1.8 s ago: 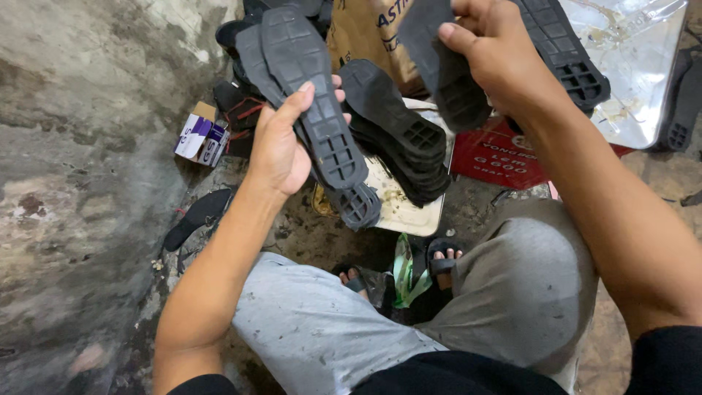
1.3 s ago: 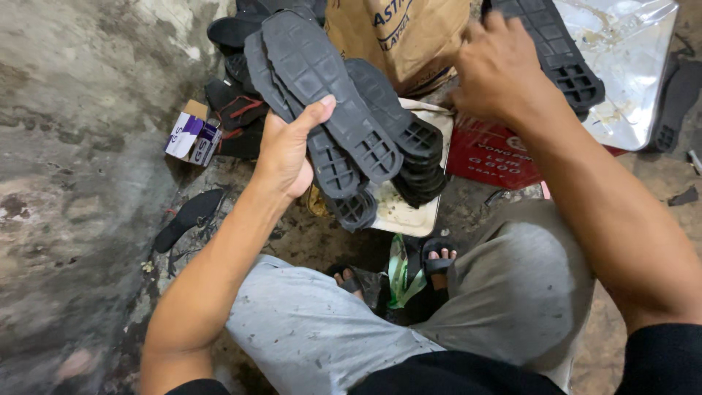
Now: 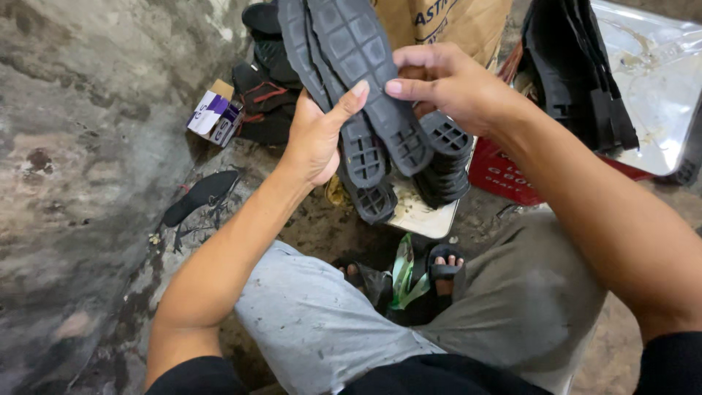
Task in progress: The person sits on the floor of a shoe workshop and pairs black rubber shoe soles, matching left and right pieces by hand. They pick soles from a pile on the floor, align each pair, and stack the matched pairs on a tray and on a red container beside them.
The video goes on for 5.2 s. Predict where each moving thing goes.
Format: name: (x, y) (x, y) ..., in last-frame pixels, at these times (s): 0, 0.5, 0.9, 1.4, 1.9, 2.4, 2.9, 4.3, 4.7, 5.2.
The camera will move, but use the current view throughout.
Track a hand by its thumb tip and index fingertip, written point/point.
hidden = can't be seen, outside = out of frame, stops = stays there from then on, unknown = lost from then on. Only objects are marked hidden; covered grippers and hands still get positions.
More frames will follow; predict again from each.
bunch of black rubber soles: (332, 88) (317, 76) (320, 69) (311, 76) (313, 73) (317, 79) (294, 74) (321, 92) (324, 76) (262, 71)
black rubber sole: (371, 75) (407, 58) (399, 58) (414, 74) (412, 103) (402, 99) (373, 96) (371, 174) stops
black rubber sole: hidden (330, 76) (331, 71) (323, 78) (326, 75) (332, 79) (307, 75) (411, 97) stops
black rubber sole: hidden hidden hidden hidden hidden hidden hidden (331, 89) (337, 74) (346, 82)
left hand: (359, 88)/(357, 65) (313, 66)/(337, 54) (316, 68)/(334, 51) (309, 67)/(324, 51) (310, 67)/(326, 50) (316, 70)/(335, 54) (283, 59)/(299, 42) (317, 81)/(327, 61) (327, 76)/(322, 45) (247, 53)/(256, 42)
right hand: (391, 84)/(380, 79) (421, 51)/(415, 39) (408, 57)/(405, 44) (414, 58)/(407, 47) (417, 114)/(417, 84) (405, 139)/(414, 99) (371, 120)/(376, 92) (421, 95)/(415, 82) (410, 105)/(410, 90) (370, 100)/(363, 82)

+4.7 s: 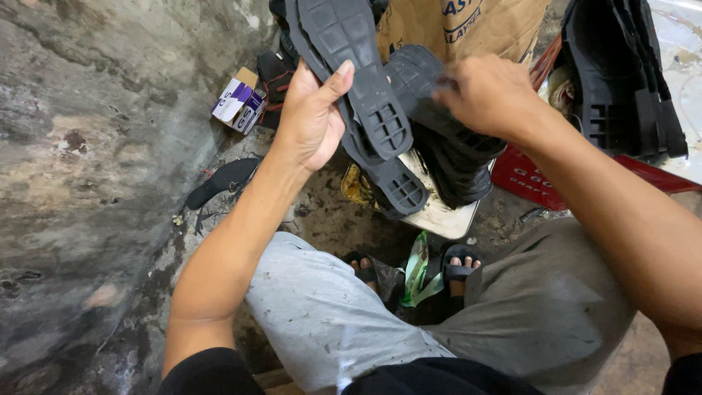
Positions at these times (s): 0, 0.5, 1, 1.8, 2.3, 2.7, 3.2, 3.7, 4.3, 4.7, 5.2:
bunch of black rubber soles: (346, 68) (284, 61) (292, 66) (370, 125) (375, 122) (371, 123) (368, 126) (395, 155) stops
black rubber sole: (360, 66) (368, 74) (381, 147) hidden hidden hidden hidden hidden hidden hidden hidden
bunch of black rubber soles: hidden hidden hidden hidden hidden hidden hidden hidden (314, 40) (303, 32) (288, 25)
left hand: (349, 67)/(346, 36) (270, 43)/(280, 31) (254, 41)/(279, 30) (357, 105)/(334, 82) (370, 119)/(361, 100) (371, 123)/(363, 104) (360, 98)/(353, 79) outside (343, 50)/(310, 73) outside (302, 40)/(316, 30)
right hand: (434, 100)/(435, 84) (392, 93)/(386, 75) (394, 151)/(395, 131) (390, 174)/(389, 120) (389, 184)/(378, 131) (378, 195)/(376, 135) (370, 170)/(382, 131) (437, 129)/(446, 84) (461, 95)/(465, 63) (459, 89)/(459, 58) (387, 63)/(370, 39)

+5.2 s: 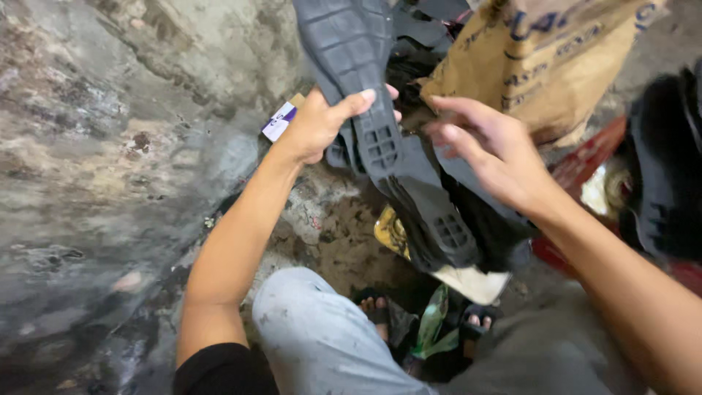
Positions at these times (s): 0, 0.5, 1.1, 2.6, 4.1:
bunch of black rubber soles: (356, 77) (388, 102) (383, 125) (373, 117) (378, 127)
left hand: (368, 95)/(382, 86) (409, 108)/(414, 101) (395, 108)/(403, 102) (384, 117)/(380, 101) (392, 130)/(389, 112)
right hand: (446, 130)/(433, 104) (431, 150)/(416, 135) (411, 166)/(418, 111) (426, 161)/(407, 149) (432, 171)/(411, 159)

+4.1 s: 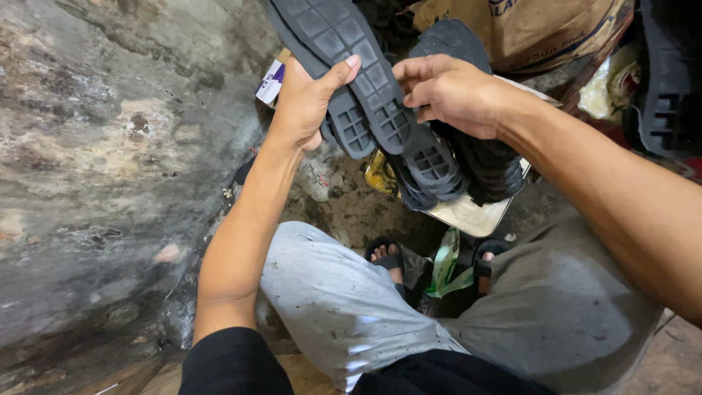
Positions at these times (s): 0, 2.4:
bunch of black rubber soles: (346, 64) (384, 48)
left hand: (354, 62)/(350, 43) (383, 55)/outside
right hand: (407, 103)/(383, 92) outside

